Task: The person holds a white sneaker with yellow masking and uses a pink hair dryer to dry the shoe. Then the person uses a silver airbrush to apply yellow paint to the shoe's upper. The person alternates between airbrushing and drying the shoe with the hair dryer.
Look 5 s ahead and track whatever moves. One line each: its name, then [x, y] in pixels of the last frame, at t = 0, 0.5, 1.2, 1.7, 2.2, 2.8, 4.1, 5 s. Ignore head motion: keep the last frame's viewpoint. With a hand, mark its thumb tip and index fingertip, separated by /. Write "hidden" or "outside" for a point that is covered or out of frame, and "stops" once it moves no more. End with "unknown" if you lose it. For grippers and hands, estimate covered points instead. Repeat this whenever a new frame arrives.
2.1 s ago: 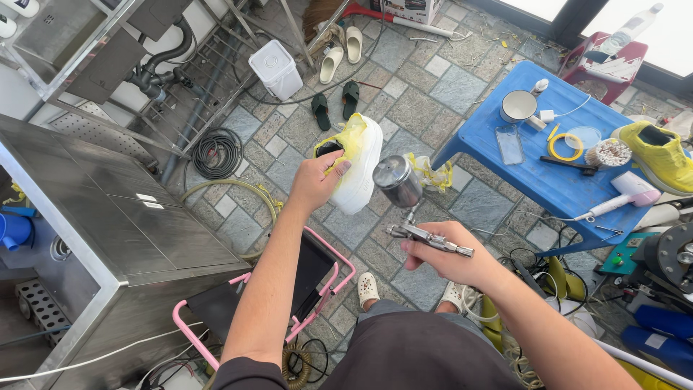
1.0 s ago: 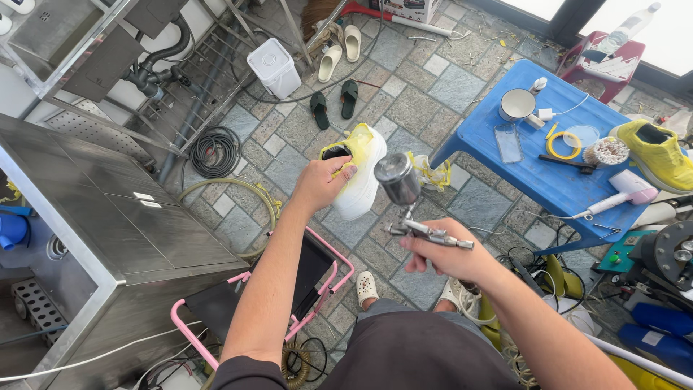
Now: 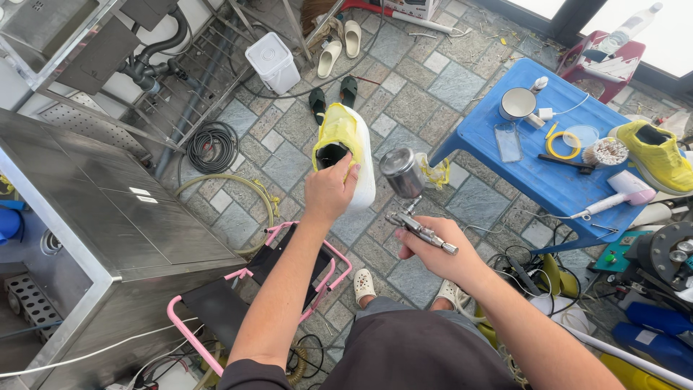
white sneaker with yellow masking: [344, 152] [345, 153] [369, 179] [372, 180] [372, 179] [372, 179] [366, 195] [369, 196]
silver airbrush with paint cup: [409, 208] [422, 181] [423, 192] [427, 197] [428, 209] [433, 202] [450, 190] [464, 186]
left hand: [357, 168]/[352, 155] [356, 168]/[349, 155] [340, 164]/[356, 158] [337, 166]/[360, 158] [333, 165]/[363, 159] [335, 165]/[363, 159] [347, 147]/[358, 168] [353, 164]/[368, 157]
right hand: [399, 234]/[403, 246] [410, 208]/[408, 212] [413, 217]/[427, 221] [413, 220]/[415, 224] [414, 231]/[418, 240] [424, 223]/[432, 230] [438, 215]/[445, 224] [452, 212]/[455, 220]

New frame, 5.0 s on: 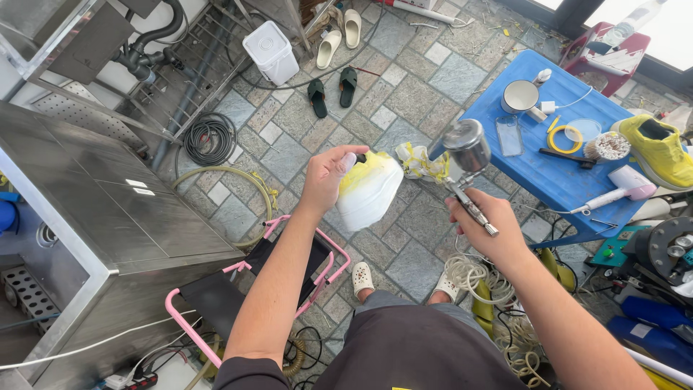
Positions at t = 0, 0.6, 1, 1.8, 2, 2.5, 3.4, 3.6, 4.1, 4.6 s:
white sneaker with yellow masking: [367, 190] [389, 163] [388, 174] [375, 185] [373, 184] [374, 181] [374, 181] [377, 185] [369, 166] [358, 152]
silver airbrush with paint cup: [462, 180] [479, 184] [430, 224] [453, 179] [438, 194] [434, 214] [492, 195] [475, 194] [440, 230] [426, 238]
left hand: [351, 157]/[366, 150] [383, 165]/[365, 118] [381, 149]/[376, 120] [365, 142]/[360, 120] [364, 141]/[359, 118] [365, 140]/[360, 116] [356, 134]/[356, 113] [364, 138]/[364, 116] [345, 123]/[338, 108] [322, 115]/[313, 103]
right hand: [450, 206]/[453, 214] [471, 198]/[482, 188] [436, 249]/[446, 238] [444, 204]/[454, 196] [437, 223]/[449, 215] [436, 244]/[441, 242] [468, 205]/[480, 203] [457, 206]/[471, 210] [443, 258]/[455, 248] [436, 266]/[447, 255]

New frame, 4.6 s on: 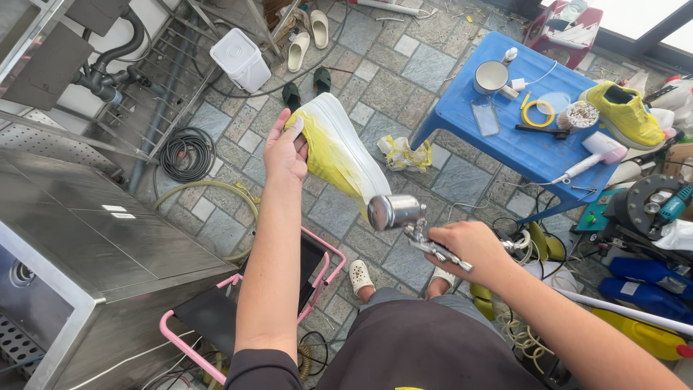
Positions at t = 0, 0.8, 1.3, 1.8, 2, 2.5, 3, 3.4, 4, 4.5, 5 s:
white sneaker with yellow masking: [338, 154] [374, 184] [385, 164] [380, 163] [351, 161] [309, 145] [318, 151] [322, 151] [326, 156] [331, 151] [330, 148]
silver airbrush with paint cup: [415, 229] [439, 170] [456, 161] [476, 155] [485, 156] [442, 168] [425, 164] [411, 186] [420, 189] [429, 167] [428, 205]
left hand: [298, 122]/[288, 111] [372, 156]/[342, 161] [385, 167]/[360, 143] [362, 184]/[390, 135] [352, 158]/[345, 110] [298, 105]/[278, 79] [289, 99]/[269, 87] [290, 104]/[274, 98] [292, 111]/[275, 104] [300, 104]/[282, 95] [303, 100]/[286, 94]
right hand: [428, 255]/[437, 243] [442, 174]/[420, 188] [462, 170]/[435, 181] [469, 163]/[445, 170] [458, 176]/[456, 179] [432, 190]/[436, 177] [415, 190]/[427, 187] [414, 215]/[421, 210] [423, 220]/[433, 223] [430, 198]/[436, 190] [437, 235]/[444, 233]

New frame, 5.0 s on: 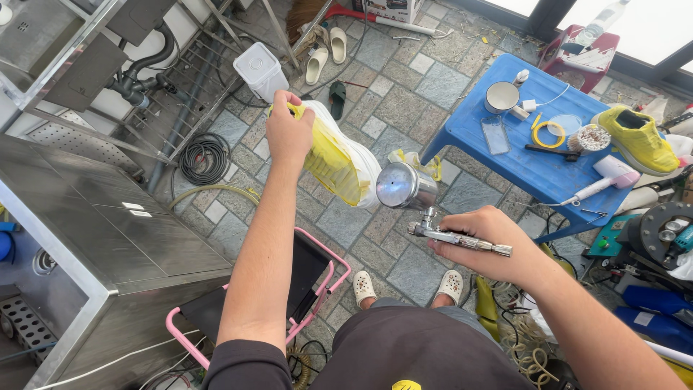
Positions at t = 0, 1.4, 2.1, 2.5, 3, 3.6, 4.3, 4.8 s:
white sneaker with yellow masking: [336, 156] [348, 172] [354, 166] [369, 188] [373, 195] [364, 194] [348, 181] [350, 181]
silver airbrush with paint cup: [427, 216] [426, 185] [425, 190] [445, 182] [450, 191] [447, 209] [440, 212] [434, 189]
left hand: [311, 110]/[295, 103] [319, 154]/[328, 162] [320, 157]/[335, 162] [331, 185]/[346, 189] [336, 191]/[351, 196] [333, 183]/[345, 188] [319, 146]/[311, 153] [326, 144]/[313, 147]
right hand: [434, 246]/[442, 244] [433, 214]/[447, 209] [430, 215]/[447, 212] [437, 208]/[450, 206] [452, 217]/[463, 215] [459, 236]/[463, 231] [442, 242]/[448, 238] [432, 216]/[438, 212]

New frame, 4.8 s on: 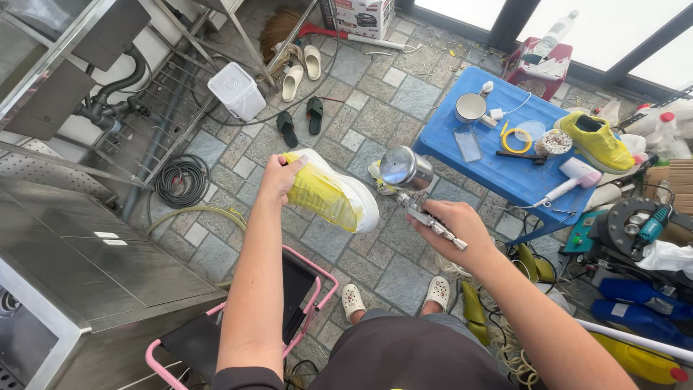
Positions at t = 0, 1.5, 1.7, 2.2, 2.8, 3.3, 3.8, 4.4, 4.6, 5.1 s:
silver airbrush with paint cup: [413, 198] [456, 203] [465, 210] [451, 214] [411, 216] [398, 235] [403, 218] [406, 218] [408, 227] [425, 191]
left hand: [305, 157]/[292, 161] [309, 167]/[288, 164] [304, 167]/[285, 163] [328, 171]/[306, 166] [336, 165]/[315, 166] [287, 158]/[280, 166] [289, 178]/[296, 186] [292, 170]/[297, 180] [292, 168]/[289, 176] [311, 164]/[296, 172]
right hand: [412, 225]/[418, 220] [438, 224]/[440, 224] [444, 230]/[445, 232] [433, 236]/[440, 235] [405, 242]/[415, 236] [405, 264]/[416, 253] [413, 247]/[416, 241] [418, 246]/[424, 239] [423, 255]/[427, 250] [405, 213]/[399, 211]

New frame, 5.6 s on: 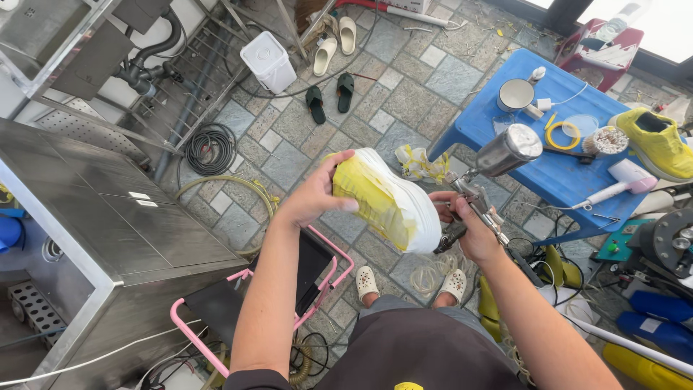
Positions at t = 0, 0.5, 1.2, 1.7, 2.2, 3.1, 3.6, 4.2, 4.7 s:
white sneaker with yellow masking: [384, 199] [376, 198] [358, 184] [350, 170] [322, 168] [306, 152] [319, 147] [331, 163] [343, 165]
silver airbrush with paint cup: [476, 184] [477, 180] [444, 186] [475, 199] [459, 246] [441, 219] [384, 217] [428, 163] [416, 209]
left hand: [354, 208]/[356, 153] [359, 216]/[351, 153] [331, 187]/[321, 159] [321, 165]/[328, 161] [257, 140]/[302, 156] [227, 129]/[269, 143] [240, 132]/[285, 149] [253, 142]/[305, 154] [268, 134]/[308, 148]
right hand: [458, 200]/[441, 204] [455, 197]/[441, 194] [440, 211]/[454, 209] [453, 220]/[455, 217] [448, 262]/[453, 257] [422, 232]/[435, 234] [382, 243]/[396, 248] [412, 184]/[419, 185] [415, 237]/[422, 245]

